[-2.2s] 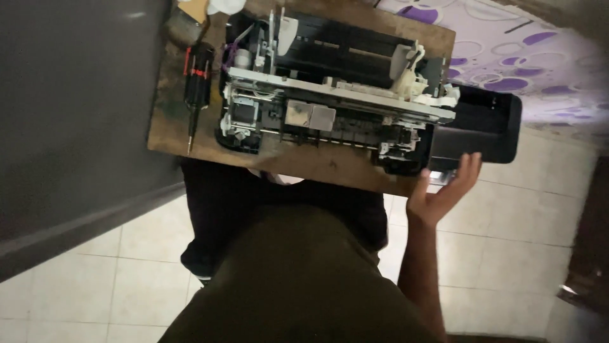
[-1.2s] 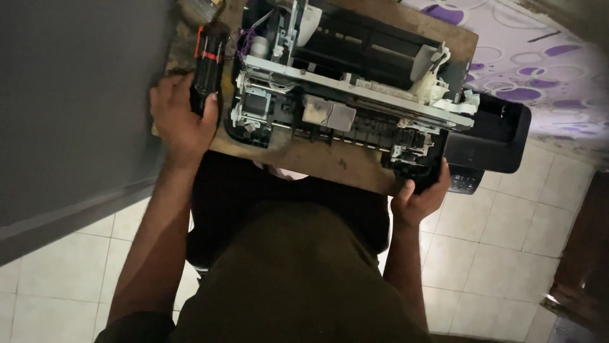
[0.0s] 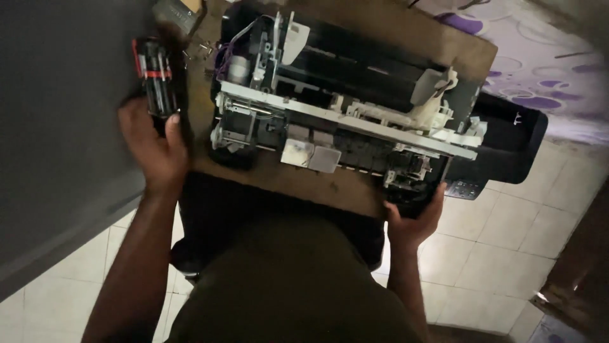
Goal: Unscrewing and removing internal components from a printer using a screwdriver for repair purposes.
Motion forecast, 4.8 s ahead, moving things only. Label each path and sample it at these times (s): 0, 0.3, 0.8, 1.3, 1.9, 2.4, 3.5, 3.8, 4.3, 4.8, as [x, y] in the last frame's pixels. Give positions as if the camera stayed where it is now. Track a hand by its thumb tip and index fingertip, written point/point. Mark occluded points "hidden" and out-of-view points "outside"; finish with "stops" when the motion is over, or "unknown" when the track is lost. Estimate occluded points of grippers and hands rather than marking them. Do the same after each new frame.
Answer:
black and red multi-bit screwdriver: [158, 88] [155, 85] [167, 91] [191, 102] [171, 88] [172, 91] [168, 123] [220, 168] [353, 248] [393, 229]
left hand: [177, 115]/[158, 97] [172, 115]/[154, 105] [179, 130]/[161, 109] [201, 149]/[193, 124] [180, 121]/[158, 102] [177, 128]/[160, 104] [169, 159]/[168, 150] [203, 204]/[201, 179] [306, 254]/[320, 232] outside
right hand: [382, 206]/[442, 188] [384, 204]/[444, 186] [387, 196]/[446, 188] [387, 197]/[446, 191] [383, 198]/[442, 188] [387, 213]/[444, 192] [395, 222]/[448, 200] [380, 252]/[447, 241] [330, 278]/[341, 234] [383, 245]/[391, 219]

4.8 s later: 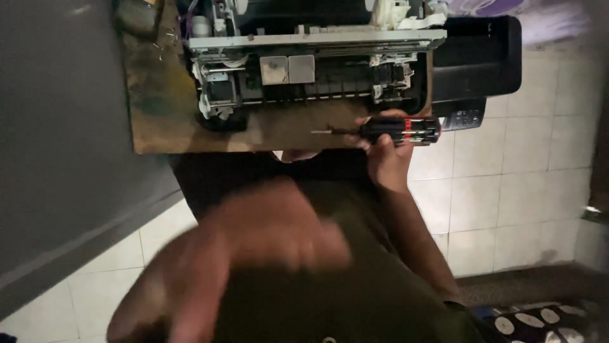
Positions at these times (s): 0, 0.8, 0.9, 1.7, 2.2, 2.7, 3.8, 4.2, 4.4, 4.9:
black and red multi-bit screwdriver: [390, 131] [380, 124] [380, 125] [417, 113] [418, 109] [397, 113] [449, 106] [455, 106] stops
print carriage with two gray flaps: [287, 70] [287, 70] [287, 70] [287, 70] [286, 85] stops
left hand: [310, 287]/[376, 258] [267, 127]/[267, 89] [221, 106]/[210, 80] [266, 100]/[244, 48] [300, 149]/[302, 103] [284, 140]/[280, 89] [203, 112]/[160, 74] [198, 109]/[162, 73] [197, 115]/[168, 81] [191, 116]/[164, 81]
right hand: [382, 138]/[382, 118] [363, 130]/[377, 112] [365, 129]/[376, 112] [409, 109]/[415, 98] [411, 108]/[415, 96] [380, 115]/[391, 98] [431, 94]/[435, 100] [431, 102]/[438, 107] [430, 99]/[437, 102] [434, 102]/[446, 98]

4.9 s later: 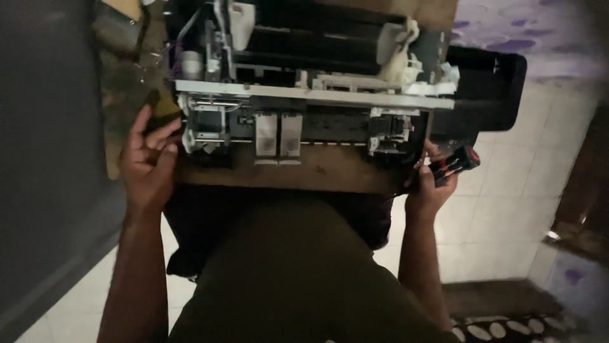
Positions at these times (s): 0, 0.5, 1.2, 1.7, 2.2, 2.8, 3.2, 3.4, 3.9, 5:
black and red multi-bit screwdriver: [447, 167] [347, 193] [410, 184] [427, 185] [395, 193] [339, 227] [351, 206] [398, 198] [390, 200] [358, 174]
print carriage with two gray flaps: [278, 135] [278, 135] [278, 135] [278, 135] [278, 135] [278, 135] [278, 135] [278, 135] [270, 134] [219, 134]
left hand: [173, 144]/[144, 107] [172, 139]/[160, 117] [176, 138]/[172, 124] [174, 154]/[166, 139] [315, 174]/[323, 185] [284, 162]/[298, 174] [327, 166]/[328, 149] [318, 154]/[315, 110] [294, 146]/[280, 91] [224, 155]/[196, 128]
right hand: [428, 161]/[440, 157] [339, 204]/[353, 180] [384, 188]/[390, 174] [419, 189]/[434, 171] [388, 209]/[404, 179] [382, 235]/[353, 186] [358, 222]/[350, 181] [401, 210]/[401, 174] [383, 209]/[389, 185] [398, 171]/[409, 161]

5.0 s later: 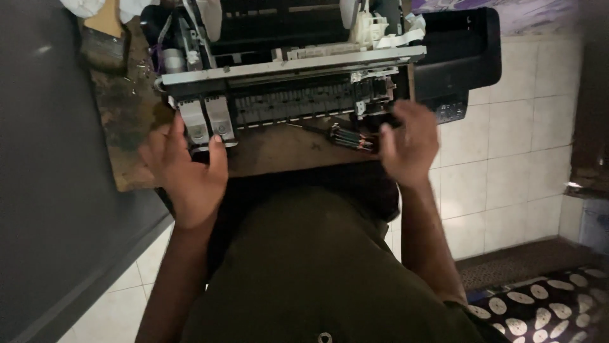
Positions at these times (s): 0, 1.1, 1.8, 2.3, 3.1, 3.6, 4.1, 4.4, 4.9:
print carriage with two gray flaps: [207, 121] [260, 118] stops
left hand: [215, 139]/[184, 117] [163, 107]/[156, 93] [169, 102]/[170, 99] [170, 104]/[173, 101] [172, 104]/[174, 102] [173, 101]/[174, 102] [173, 102]/[174, 101] [172, 102]/[173, 103] [140, 126]/[138, 116]
right hand: [384, 125]/[391, 112] [425, 64]/[419, 64] [425, 66]/[426, 71] [433, 66]/[432, 69] [422, 65]/[427, 74] [421, 68]/[427, 76] [423, 72]/[424, 78] [425, 95]/[424, 102] [387, 151]/[386, 157]

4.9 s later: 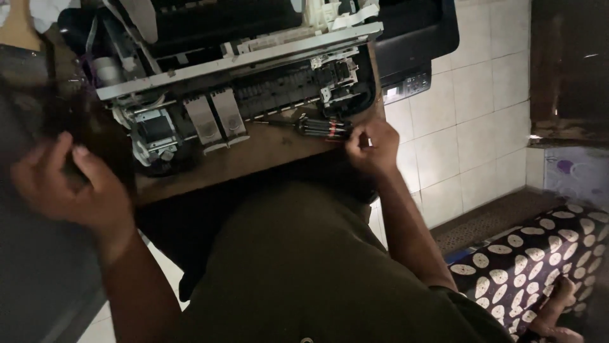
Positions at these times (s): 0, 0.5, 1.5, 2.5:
black and red multi-bit screwdriver: [319, 128] [319, 128] [328, 131] [360, 154]
left hand: [75, 149]/[72, 137] [86, 172]/[63, 158] [85, 173]/[57, 157] [79, 168]/[53, 155]
right hand: [356, 133]/[356, 139] [345, 144]/[348, 144] [336, 146]/[343, 128] [373, 164]/[365, 154]

